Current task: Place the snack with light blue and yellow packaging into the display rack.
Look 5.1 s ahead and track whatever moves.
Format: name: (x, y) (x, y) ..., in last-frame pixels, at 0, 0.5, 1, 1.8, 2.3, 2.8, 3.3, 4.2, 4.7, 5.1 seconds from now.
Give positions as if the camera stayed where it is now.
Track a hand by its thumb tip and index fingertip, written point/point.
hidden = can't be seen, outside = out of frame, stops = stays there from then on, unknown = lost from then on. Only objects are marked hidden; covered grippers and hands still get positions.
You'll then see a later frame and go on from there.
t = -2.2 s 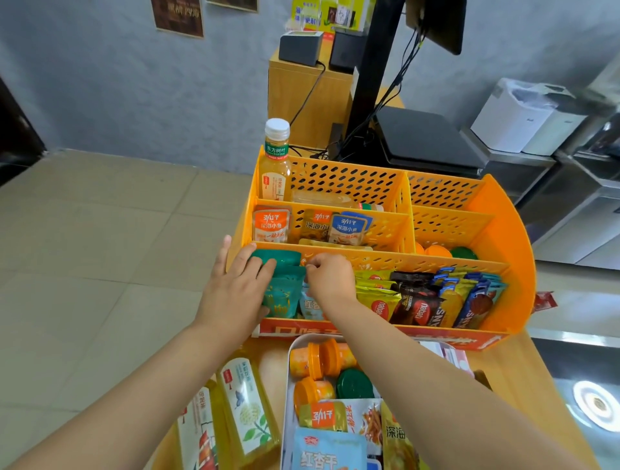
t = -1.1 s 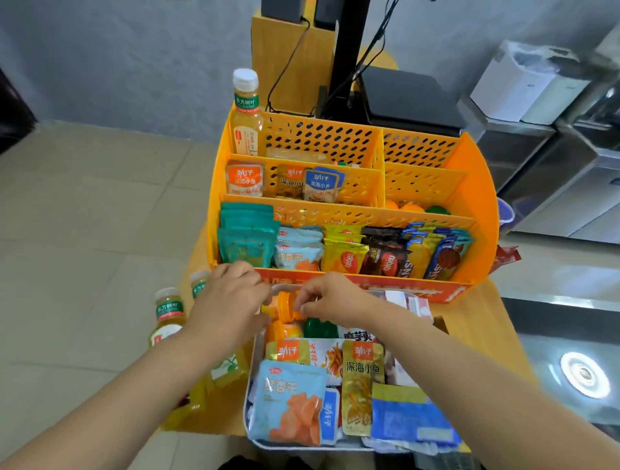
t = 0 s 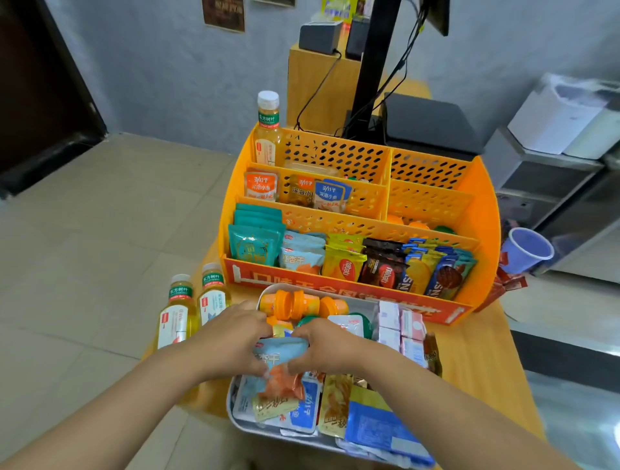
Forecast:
light blue dried apricot pouch: (281, 364) (308, 248) (301, 253) (300, 257) (306, 258) (297, 258) stops
gold fish snack packets: (274, 404) (274, 404) (274, 404) (274, 404) (274, 404) (268, 389) (275, 334) (304, 316) (308, 313) (326, 295)
left hand: (275, 373)/(267, 345) (296, 244)/(294, 236) (283, 262)/(284, 257) (288, 264)/(287, 260) (289, 257)/(292, 249) (268, 351)/(257, 330) (276, 318)/(273, 303) (304, 269)/(311, 266) (324, 305)/(307, 273) (347, 285)/(344, 283)
right hand: (283, 369)/(294, 361) (321, 244)/(319, 244) (310, 235)/(304, 235) (307, 235)/(308, 238) (305, 231)/(300, 235) (299, 336)/(296, 326) (325, 324)/(323, 322) (323, 278)/(327, 276) (316, 293)/(316, 277) (340, 274)/(339, 266)

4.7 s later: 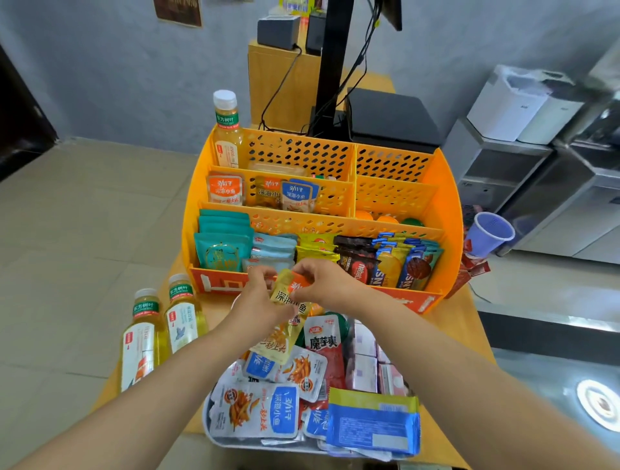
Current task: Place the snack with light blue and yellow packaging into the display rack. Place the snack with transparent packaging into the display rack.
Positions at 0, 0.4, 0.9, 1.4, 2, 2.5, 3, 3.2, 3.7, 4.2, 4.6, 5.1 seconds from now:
gold fish snack packets: (285, 315) (308, 293) (316, 265) (333, 186) (347, 186) (347, 187) (292, 187) (295, 216) (346, 281) (376, 306) (379, 309) (351, 280)
left hand: (298, 307)/(279, 276) (319, 285)/(316, 284) (322, 255)/(323, 254) (276, 197)/(287, 203) (276, 209)/(276, 206) (278, 192)/(277, 194) (285, 154)/(296, 149) (272, 165)/(282, 185) (349, 294)/(339, 272) (371, 324)/(371, 293) (374, 327)/(369, 296) (351, 298)/(350, 270)
right hand: (288, 296)/(288, 280) (311, 275)/(310, 267) (315, 244)/(316, 241) (342, 173)/(342, 172) (358, 172)/(357, 172) (357, 173)/(356, 173) (297, 177)/(294, 170) (301, 210)/(298, 201) (342, 280)/(338, 245) (375, 323)/(392, 279) (384, 325)/(390, 299) (354, 289)/(355, 269)

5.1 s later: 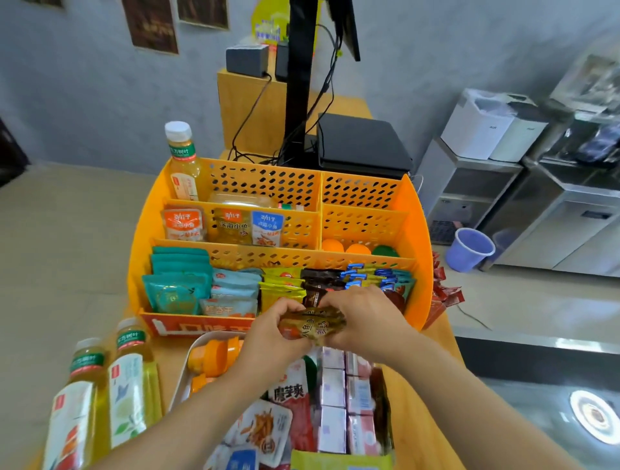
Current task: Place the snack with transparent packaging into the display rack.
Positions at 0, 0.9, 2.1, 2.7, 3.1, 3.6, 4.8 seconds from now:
gold fish snack packets: (312, 324) (218, 186) (239, 239) (231, 235) (232, 234) (227, 234) (223, 225)
left hand: (314, 343)/(310, 312) (217, 183)/(207, 152) (229, 241)/(238, 218) (217, 222)/(219, 209) (211, 218)/(220, 205) (205, 217)/(200, 208) (257, 245)/(249, 240)
right hand: (316, 332)/(318, 309) (230, 224)/(238, 249) (264, 230)/(271, 220) (277, 217)/(279, 214) (255, 213)/(257, 214) (247, 212)/(243, 214) (286, 239)/(279, 237)

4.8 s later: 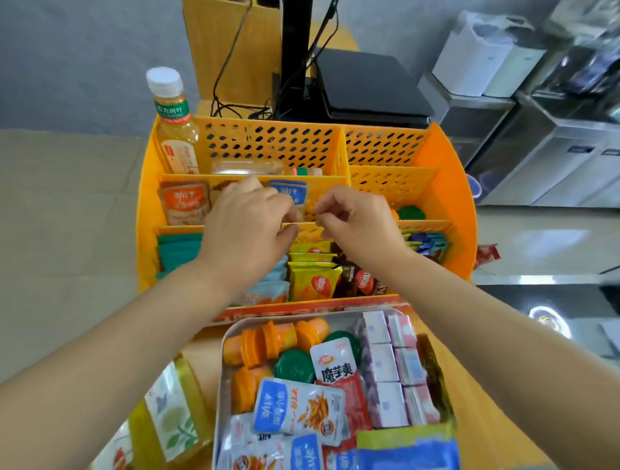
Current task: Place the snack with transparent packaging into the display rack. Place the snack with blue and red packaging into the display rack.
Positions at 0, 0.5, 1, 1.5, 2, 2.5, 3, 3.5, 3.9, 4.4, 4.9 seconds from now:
blue and white fish snack packets: (300, 410) (300, 410) (300, 410) (301, 409) (286, 396) (282, 335) (293, 301) (297, 184) (293, 200) stops
red and white konjac snack packets: (340, 378) (334, 376) (319, 336) (315, 351) stops
left hand: (294, 226)/(285, 222) (342, 355)/(339, 341) (307, 330)/(295, 321) outside/(280, 426) (249, 430)/(250, 422) (278, 350)/(286, 350) (296, 315)/(294, 302) (280, 183)/(278, 177) (275, 203)/(270, 204) (267, 206)/(259, 207) (271, 206)/(259, 215)
right hand: (325, 215)/(318, 214) (366, 329)/(359, 331) (326, 343)/(321, 329) (302, 407)/(306, 373) (303, 400)/(311, 375) (282, 345)/(280, 327) (292, 320)/(288, 301) (311, 182)/(304, 179) (306, 207)/(309, 199) (304, 205)/(305, 197) (322, 203)/(319, 185)

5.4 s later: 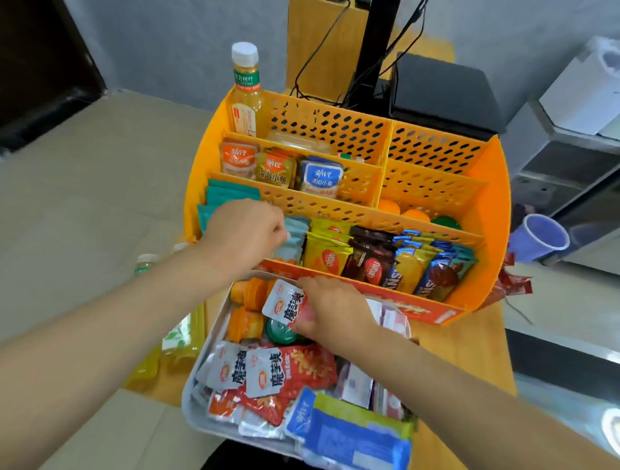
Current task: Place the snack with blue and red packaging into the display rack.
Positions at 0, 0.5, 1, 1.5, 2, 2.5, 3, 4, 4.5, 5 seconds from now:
red and white konjac snack packets: (294, 306) (283, 354) (269, 379) (257, 362) (297, 314) (300, 324) (283, 321) (319, 295) (330, 303) (342, 307)
left hand: (289, 228)/(276, 232) (252, 366)/(246, 339) (238, 393)/(240, 344) (230, 383)/(228, 349) (234, 391)/(234, 346) (233, 385)/(234, 364) (244, 298)/(244, 305) (249, 409)/(271, 353) (240, 358)/(253, 344) (292, 298)/(286, 273)
right hand: (296, 319)/(299, 288) (292, 360)/(303, 350) (295, 371)/(277, 359) (277, 370)/(272, 354) (291, 319)/(282, 294) (294, 331)/(279, 303) (261, 320)/(252, 290) (297, 295)/(298, 277) (312, 295)/(305, 290) (336, 301)/(322, 282)

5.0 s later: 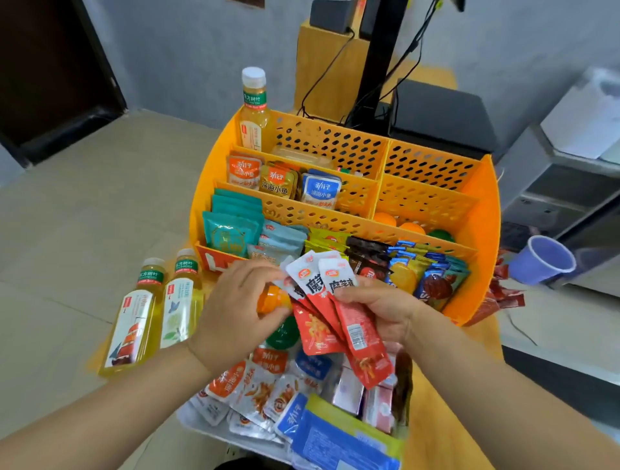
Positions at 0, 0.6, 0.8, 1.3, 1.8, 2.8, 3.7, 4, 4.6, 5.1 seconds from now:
red and white konjac snack packets: (335, 313) (331, 316) (339, 328) (378, 344) (374, 341) (361, 330) (377, 337) (379, 335) (376, 342) (350, 331)
left hand: (285, 300)/(281, 276) (343, 339)/(333, 297) (339, 339)/(332, 302) (365, 347)/(363, 312) (365, 352)/(357, 297) (330, 334)/(327, 310) (339, 329)/(350, 319) (348, 364)/(364, 331) (351, 358)/(355, 305) (359, 356)/(349, 296)
right hand: (328, 304)/(316, 288) (338, 335)/(342, 299) (339, 346)/(355, 292) (428, 306)/(405, 310) (411, 305)/(407, 322) (366, 312)/(370, 300) (374, 302)/(379, 308) (373, 297)/(371, 300) (369, 359)/(363, 298) (354, 359)/(362, 299)

